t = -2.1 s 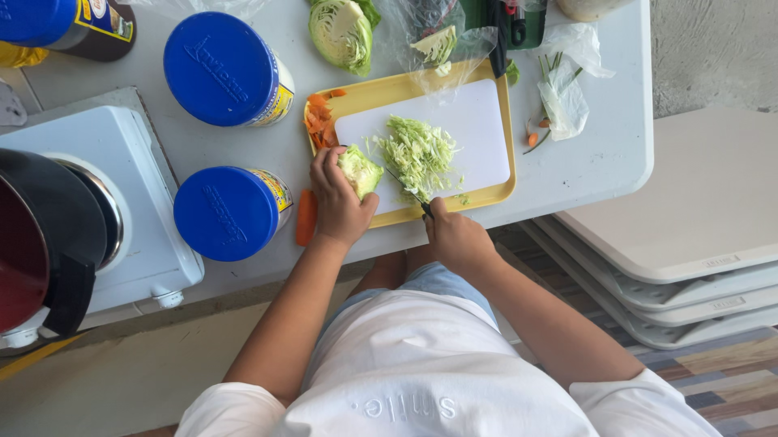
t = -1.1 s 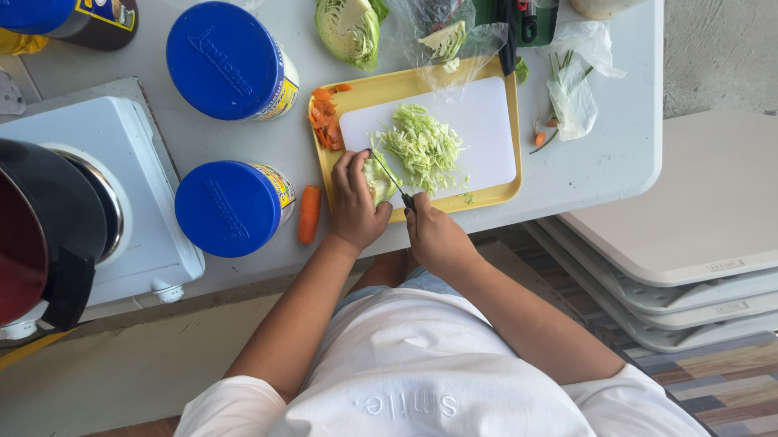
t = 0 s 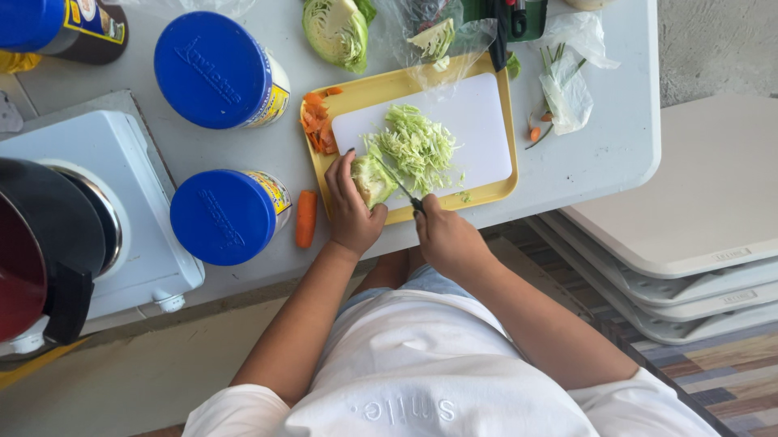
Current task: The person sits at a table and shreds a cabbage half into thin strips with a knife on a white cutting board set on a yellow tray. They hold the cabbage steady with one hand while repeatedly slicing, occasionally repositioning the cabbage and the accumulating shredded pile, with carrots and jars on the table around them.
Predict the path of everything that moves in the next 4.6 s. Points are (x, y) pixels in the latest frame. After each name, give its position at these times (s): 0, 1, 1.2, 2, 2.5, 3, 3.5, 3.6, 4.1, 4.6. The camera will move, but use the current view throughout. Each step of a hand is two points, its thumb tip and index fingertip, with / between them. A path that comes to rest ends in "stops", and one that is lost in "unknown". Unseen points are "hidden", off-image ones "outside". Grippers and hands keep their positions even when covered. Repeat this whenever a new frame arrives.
black-handled kitchen knife: (405, 191) (393, 180) (394, 177) (391, 176) (404, 187) (393, 182) (388, 175) (397, 183) (412, 196) (389, 177)
left hand: (376, 200)/(352, 153) (380, 202)/(344, 167) (382, 197)/(358, 165) (384, 195)/(366, 163) stops
right hand: (418, 216)/(430, 219) (402, 203)/(415, 204) (405, 197)/(418, 198) (398, 200)/(413, 201) (410, 209)/(421, 207) (403, 208)/(416, 205) (398, 199)/(411, 198) (403, 207)/(416, 205) (421, 216)/(434, 218) (394, 198)/(408, 198)

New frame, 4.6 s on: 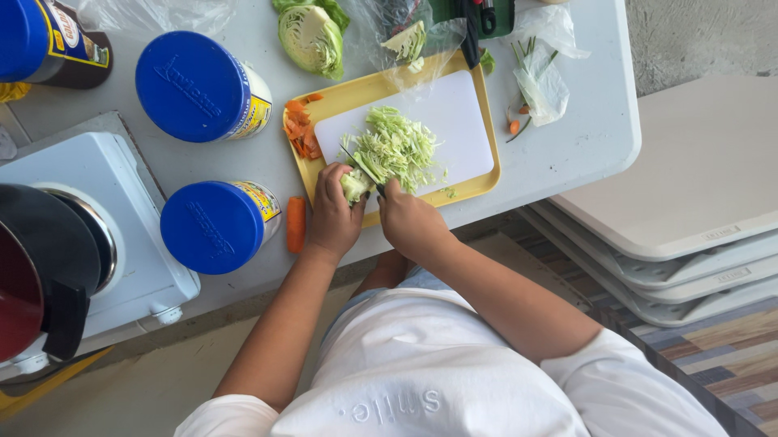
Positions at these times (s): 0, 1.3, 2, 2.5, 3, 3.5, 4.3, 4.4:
black-handled kitchen knife: (373, 180) (397, 191) (383, 193) (373, 181) (388, 189) (396, 179) (437, 147) (438, 146)
cabbage chunk with core: (355, 183) (363, 183) (348, 185) (345, 187) (351, 183) (353, 181) (318, 181) (318, 181)
left hand: (365, 196)/(348, 167) (364, 197)/(346, 168) (367, 197)/(347, 168) (366, 196)/(348, 168) (366, 197)/(347, 168) (363, 197)/(343, 167) (398, 179)/(398, 173) (397, 181)/(395, 176)
right hand: (380, 200)/(394, 199) (408, 213)/(423, 214) (391, 212)/(406, 212) (382, 204)/(396, 204) (396, 209)/(410, 208) (408, 199)/(421, 199) (443, 173)/(450, 179) (446, 172)/(453, 178)

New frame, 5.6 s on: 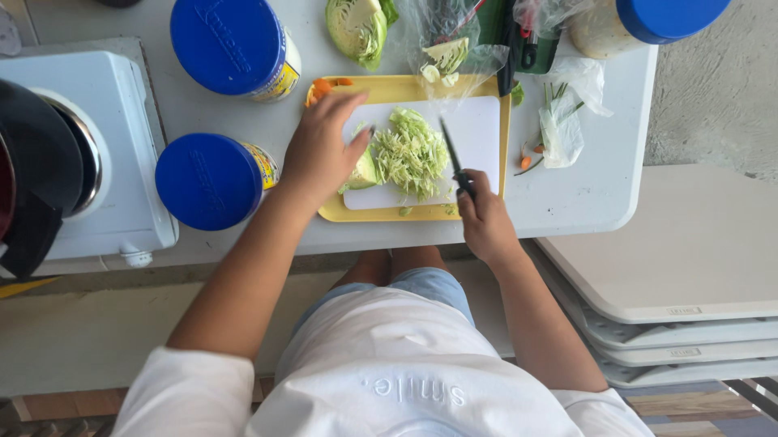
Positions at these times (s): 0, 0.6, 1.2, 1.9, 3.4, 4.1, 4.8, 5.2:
black-handled kitchen knife: (456, 164) (394, 193) (366, 165) (369, 200) (440, 197) (426, 165) (386, 189) (377, 192)
cabbage chunk with core: (361, 170) (333, 165) (279, 149) (231, 170) (313, 179) (331, 167) (339, 173) (350, 171)
left hand: (368, 135)/(362, 94) (347, 187)/(330, 141) (324, 158)/(286, 117) (283, 176)/(259, 139) (351, 191)/(335, 151) (363, 188)/(341, 138) (362, 193)/(339, 158) (358, 192)/(342, 158)
right hand: (461, 193)/(463, 176) (403, 216)/(406, 204) (369, 189)/(381, 174) (376, 183)/(380, 174) (459, 198)/(448, 186) (447, 193)/(442, 167) (394, 215)/(397, 193) (385, 214)/(396, 212)

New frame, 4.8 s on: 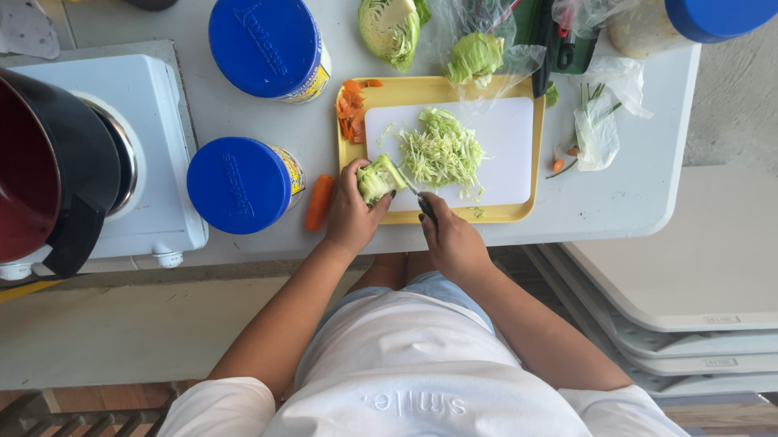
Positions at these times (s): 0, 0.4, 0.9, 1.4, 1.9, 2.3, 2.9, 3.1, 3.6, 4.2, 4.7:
black-handled kitchen knife: (416, 194) (405, 197) (403, 196) (398, 185) (428, 202) (415, 199) (406, 187) (411, 193) (409, 187) (429, 199) (460, 176)
right hand: (423, 221)/(426, 197) (413, 220)/(424, 217) (404, 219)/(418, 221) (403, 206)/(416, 211) (435, 225)/(446, 231) (421, 222)/(432, 227) (412, 209)/(423, 215) (411, 214)/(423, 217) (413, 211)/(426, 215) (437, 217)/(445, 221) (472, 193)/(465, 211)

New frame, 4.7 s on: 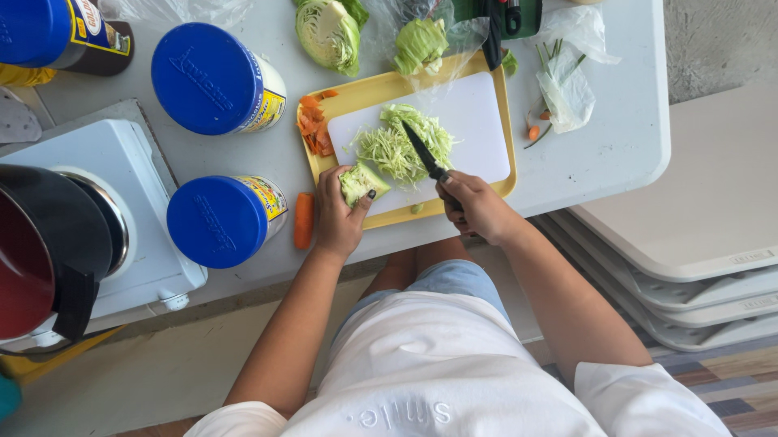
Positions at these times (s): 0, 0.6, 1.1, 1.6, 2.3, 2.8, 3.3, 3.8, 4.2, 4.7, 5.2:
black-handled kitchen knife: (432, 165) (382, 198) (391, 198) (389, 187) (392, 198) (381, 189) (395, 196) stops
right hand: (448, 179)/(445, 199) (393, 226)/(408, 226) (402, 229)/(416, 230) (399, 207)/(414, 208) (403, 222)/(417, 222) (390, 210)/(405, 210) (407, 220)/(422, 220) (402, 214)/(417, 213) (404, 216)/(419, 218) (404, 218)/(419, 221) (401, 208)/(415, 210)

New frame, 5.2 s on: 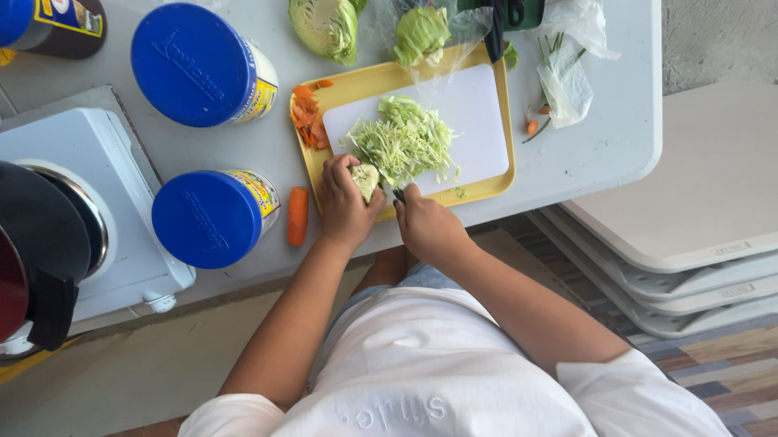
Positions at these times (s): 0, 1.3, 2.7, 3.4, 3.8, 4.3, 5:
black-handled kitchen knife: (391, 187) (379, 178) (406, 168) (411, 177) (402, 180) (383, 189) (375, 184)
left hand: (379, 191)/(355, 161) (376, 189)/(352, 159) (374, 172)/(344, 145) (378, 172)/(343, 138) (373, 188)/(346, 159) (376, 189)/(347, 159) (372, 193)/(347, 166)
right hand: (398, 203)/(411, 204) (391, 201)/(406, 201) (419, 186)/(430, 189) (421, 196)/(432, 194) (409, 198)/(422, 197) (394, 211)/(408, 210) (385, 208)/(399, 205)

